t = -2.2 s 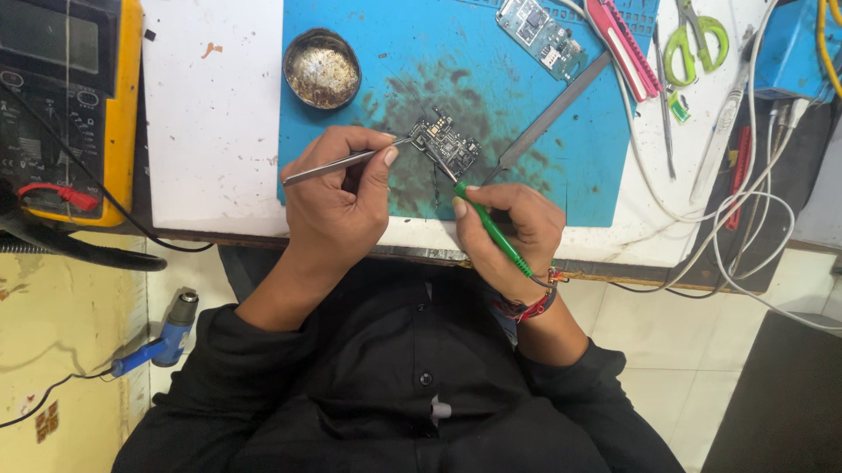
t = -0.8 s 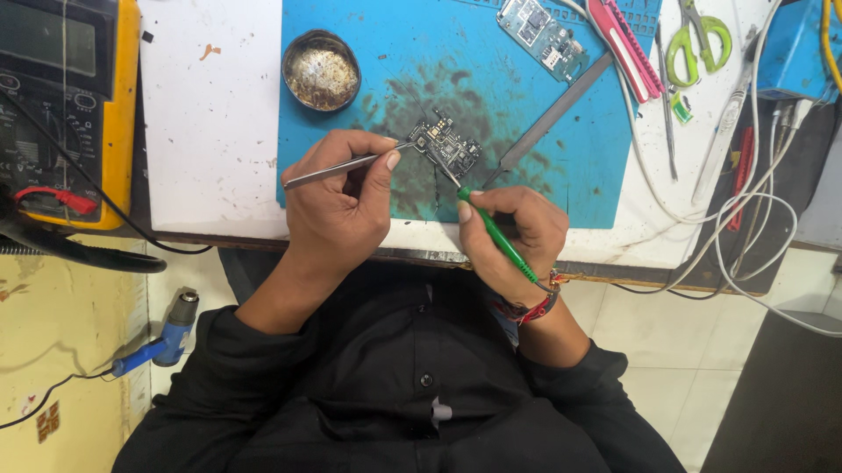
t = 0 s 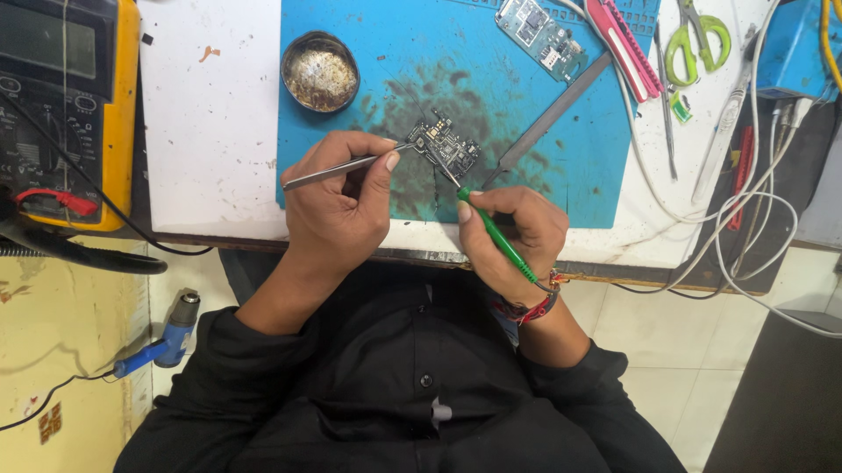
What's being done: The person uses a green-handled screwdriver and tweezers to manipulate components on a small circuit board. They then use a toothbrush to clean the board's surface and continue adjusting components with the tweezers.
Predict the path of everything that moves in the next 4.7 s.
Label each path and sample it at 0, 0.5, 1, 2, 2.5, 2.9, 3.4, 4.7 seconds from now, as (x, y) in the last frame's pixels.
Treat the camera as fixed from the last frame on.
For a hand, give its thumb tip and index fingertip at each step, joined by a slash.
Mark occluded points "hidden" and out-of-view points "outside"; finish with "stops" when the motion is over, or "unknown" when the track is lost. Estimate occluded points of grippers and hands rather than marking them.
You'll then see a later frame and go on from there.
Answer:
green-handled corded screwdriver tool: (489, 225) (490, 225) (488, 226) (489, 224) (490, 226) (490, 226) (495, 168) (486, 238)
right hand: (468, 201)/(478, 199) (469, 202)/(482, 198) (469, 204)/(479, 202) (467, 202)/(478, 197) (468, 202)/(479, 197) (468, 204)/(479, 200) (449, 190)/(483, 143) (470, 220)/(486, 218)

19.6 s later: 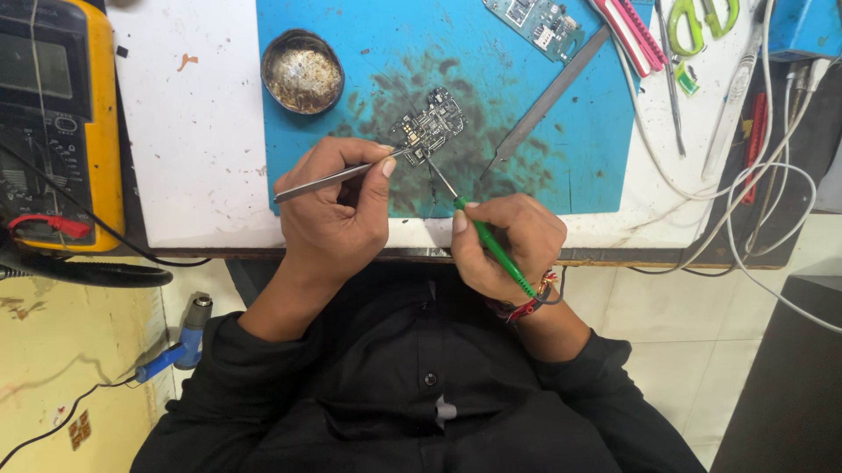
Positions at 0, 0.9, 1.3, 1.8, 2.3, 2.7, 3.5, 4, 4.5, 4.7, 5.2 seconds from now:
metal tweezers: (341, 175) (336, 175) (328, 145) (365, 201) (311, 216) (289, 226) (310, 176) (337, 177) (352, 183) stops
green-handled corded screwdriver tool: (482, 230) (486, 229) (490, 193) (465, 162) (486, 150) (455, 126) (446, 136) (497, 161) (497, 238) stops
small black circuit board: (429, 126) (429, 126) (429, 126) (415, 124) (407, 117) (393, 107) (395, 123) (404, 138) stops
left hand: (389, 157)/(378, 153) (387, 157)/(380, 156) (360, 154)/(381, 147) (386, 192)/(390, 191) (343, 194)/(344, 160) (331, 193)/(328, 165) (357, 151)/(361, 134) (384, 156)/(387, 145) (399, 164)/(399, 155) stops
right hand: (462, 209)/(477, 212) (468, 207)/(485, 206) (470, 188)/(472, 163) (461, 180)/(444, 135) (457, 148)/(465, 112) (407, 153)/(436, 95) (409, 167)/(428, 112) (487, 189)/(508, 127) (470, 205)/(485, 202) (473, 213)/(491, 213) (477, 214)/(491, 216)

